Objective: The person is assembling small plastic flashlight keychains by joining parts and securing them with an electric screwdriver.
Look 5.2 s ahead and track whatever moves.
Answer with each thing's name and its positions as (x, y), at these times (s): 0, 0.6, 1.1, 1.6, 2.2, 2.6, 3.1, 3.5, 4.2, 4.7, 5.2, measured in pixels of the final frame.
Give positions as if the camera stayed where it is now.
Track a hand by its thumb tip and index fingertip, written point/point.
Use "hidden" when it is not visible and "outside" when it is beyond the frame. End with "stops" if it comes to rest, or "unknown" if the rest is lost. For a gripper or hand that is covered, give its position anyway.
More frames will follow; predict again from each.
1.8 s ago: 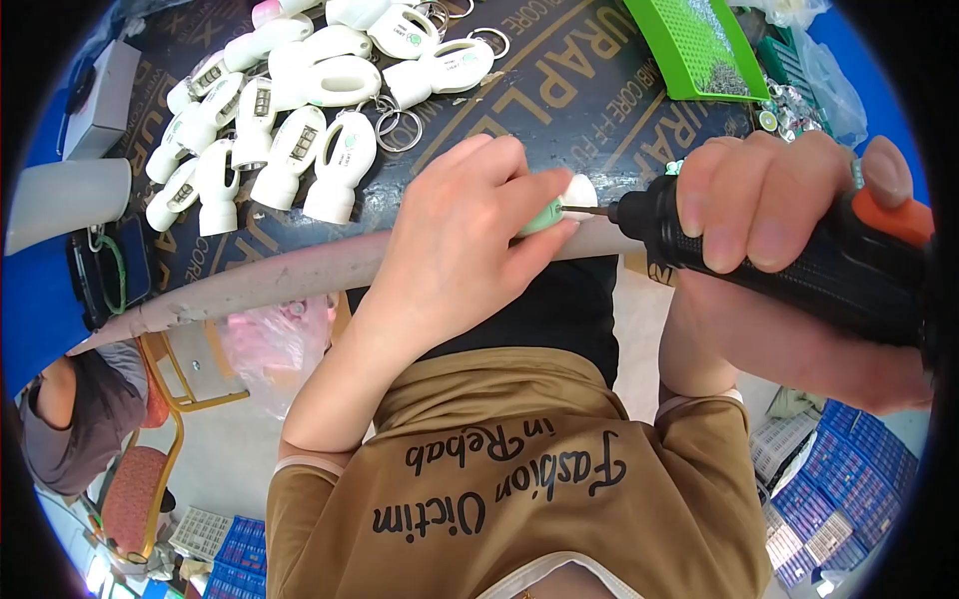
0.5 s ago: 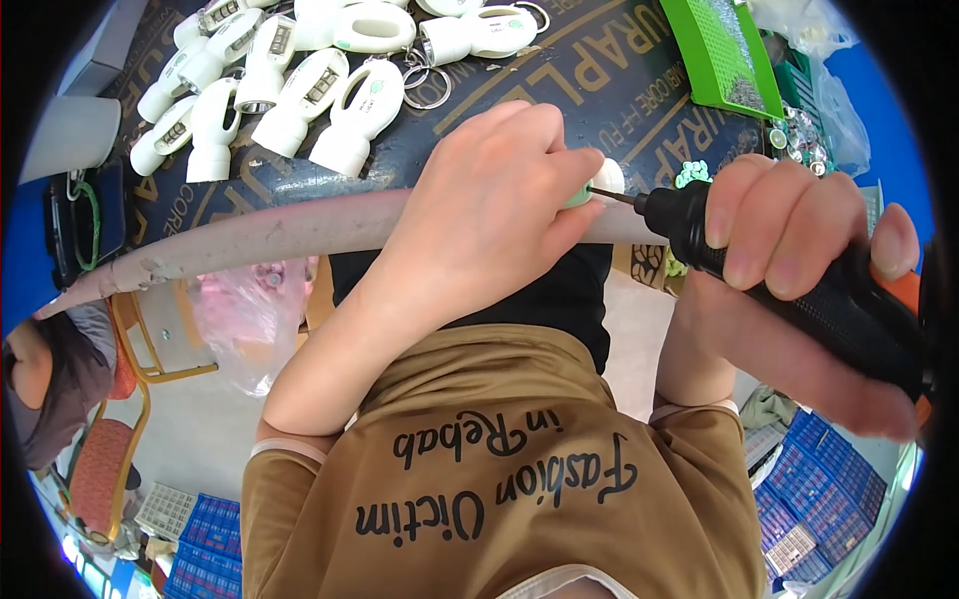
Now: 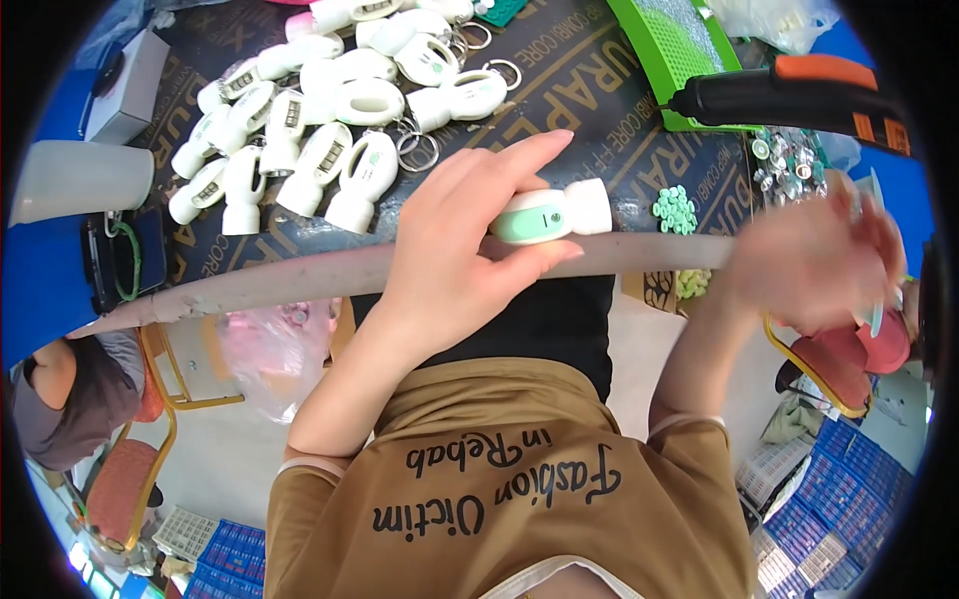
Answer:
white flashlight keychain with green cover: (551, 214) (535, 217) (560, 249) (604, 273) (578, 241) (578, 248) (570, 253) (572, 260) (568, 258) (564, 254) outside
left hand: (556, 245)/(556, 143) (551, 241)/(535, 156) (568, 287)/(537, 149) (582, 308)/(587, 220) (551, 222)/(566, 243) (564, 240)/(593, 237) (578, 290)/(588, 237) (588, 296)/(580, 219) (584, 295)/(581, 222) (572, 292)/(578, 220) outside

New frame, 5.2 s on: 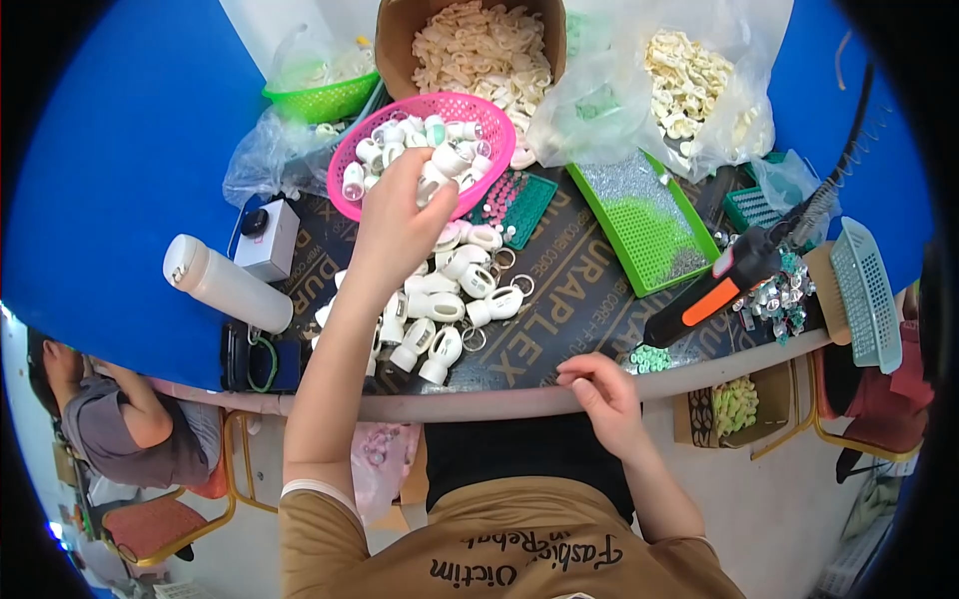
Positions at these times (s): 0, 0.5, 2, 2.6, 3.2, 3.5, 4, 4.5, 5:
round green basket of white parts: (322, 87) (322, 87) (322, 87) (326, 84) (308, 71) outside outside outside outside
left hand: (449, 187)/(433, 162) (470, 199)/(452, 148) (440, 187)/(434, 198) (316, 81)/(305, 114) (280, 93)/(287, 99) outside/(284, 1) outside (352, 89)/(355, 92) (363, 98)/(350, 82)
right hand: (573, 382)/(563, 371) (564, 388)/(559, 381) (693, 374)/(682, 378) (596, 416)/(596, 416) (549, 409)/(551, 405) (548, 402)/(548, 399) (548, 397)/(551, 396) (557, 398)/(559, 395) (566, 404)/(564, 402)

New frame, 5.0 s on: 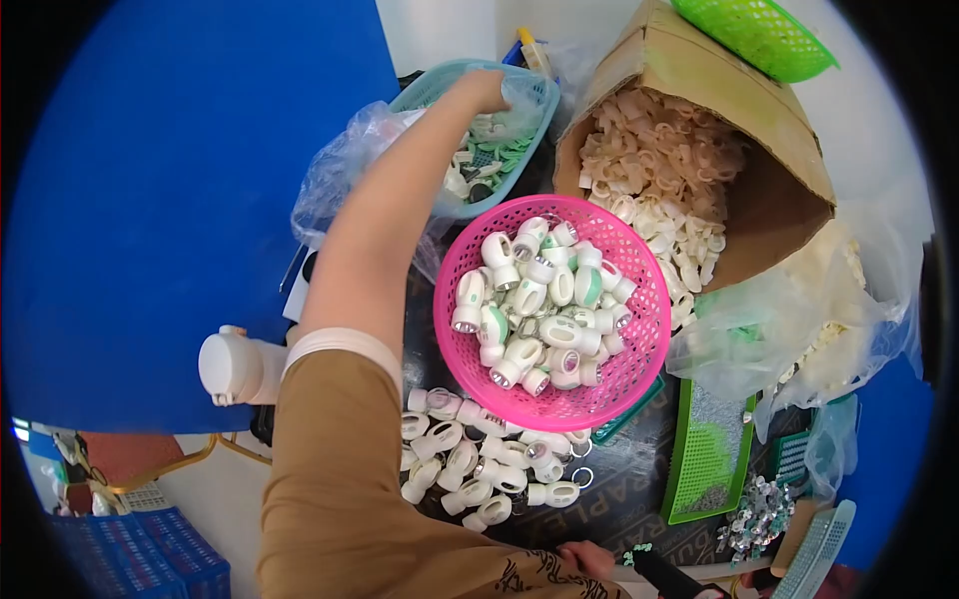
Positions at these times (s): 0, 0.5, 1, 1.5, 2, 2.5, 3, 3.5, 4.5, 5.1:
small clear plastic bag: (517, 102) (494, 81) (498, 91) (482, 77) stops
handful of mint green covers: hidden hidden hidden hidden hidden (518, 142) (507, 115) (606, 365) (576, 535) (576, 535)
left hand: (510, 117)/(502, 86) (483, 54)/(469, 53) (477, 72)/(479, 53) (502, 190)/(496, 168) (535, 130)/(528, 109) (529, 156)/(537, 139) (527, 109)/(521, 105) (664, 334)/(666, 325) (628, 514)/(616, 504) (483, 117)/(478, 118)
right hand: (561, 550)/(561, 548) (561, 548)/(562, 547) (566, 544)/(567, 543) (566, 543)/(567, 544) (570, 540)/(570, 535) (575, 547)/(574, 542) (566, 546)/(567, 545) (594, 557)/(585, 558) (595, 561)/(589, 560) (596, 556)/(594, 555)

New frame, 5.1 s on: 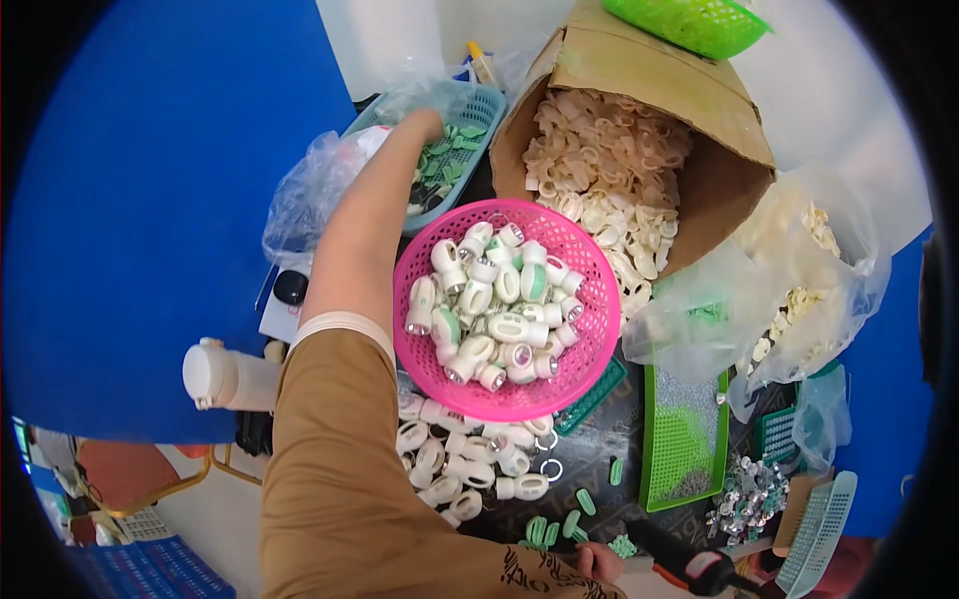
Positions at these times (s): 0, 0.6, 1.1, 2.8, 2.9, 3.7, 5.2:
handful of mint green covers: hidden (435, 132) (442, 147) (581, 477) (590, 483) (609, 493) (596, 487)
left hand: (435, 131)/(431, 132) (438, 125)/(422, 103) (461, 142)/(426, 122) (573, 500)/(575, 488) (580, 507)/(588, 495) (597, 514)/(609, 493) (525, 509)/(548, 487)
right hand: (581, 549)/(579, 547) (571, 557)/(571, 570) (584, 545)/(587, 568) (596, 558)/(588, 555) (602, 555)/(593, 552) (602, 558)/(592, 554) (591, 544)/(594, 538)

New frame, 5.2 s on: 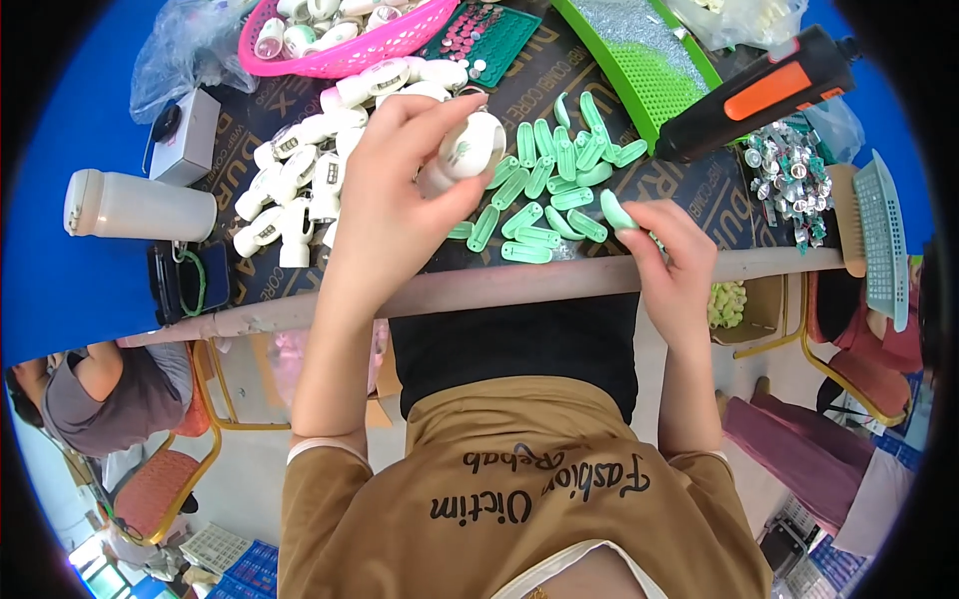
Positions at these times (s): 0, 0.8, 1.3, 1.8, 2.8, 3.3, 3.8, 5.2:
black and orange electric screwdriver: (754, 96) (754, 96) (754, 96) (754, 96) (754, 96) (754, 96) (754, 96) (793, 44)
white flashlight keychain: (465, 153) (531, 281) (546, 270) (561, 252) (561, 251) (564, 254) (565, 252) (560, 258)
mint green battery cover: (616, 211) (602, 287) (602, 289) (574, 204) (559, 259) (553, 257) (552, 257) (549, 266)
left hand: (475, 177)/(481, 109) (551, 307)/(525, 243) (545, 297)/(530, 249) (567, 280)/(560, 239) (559, 273)/(562, 230) (563, 279)/(557, 239) stops
right hand: (621, 237)/(619, 220) (623, 288)/(611, 272) (619, 302)/(612, 282) (588, 224)/(588, 194) (595, 265)/(578, 249) (590, 265)/(559, 252) (674, 249)/(723, 234) (823, 25)/outside

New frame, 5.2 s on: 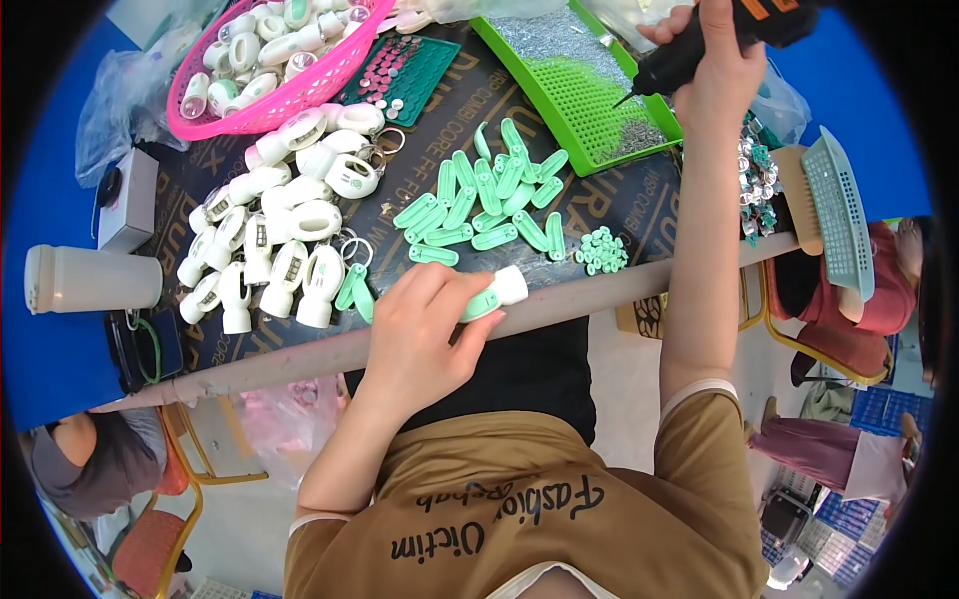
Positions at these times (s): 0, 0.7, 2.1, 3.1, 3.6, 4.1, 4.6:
black and orange electric screwdriver: (719, 33) (711, 46) (649, 290) (640, 284) (611, 278) (567, 297) (552, 309)
right hand: (754, 6)/outside (700, 5)/(686, 18) (813, 423)/(718, 213) (833, 451)/(713, 195) (814, 439)/(637, 217) (781, 516)/(562, 236) (753, 525)/(537, 257)

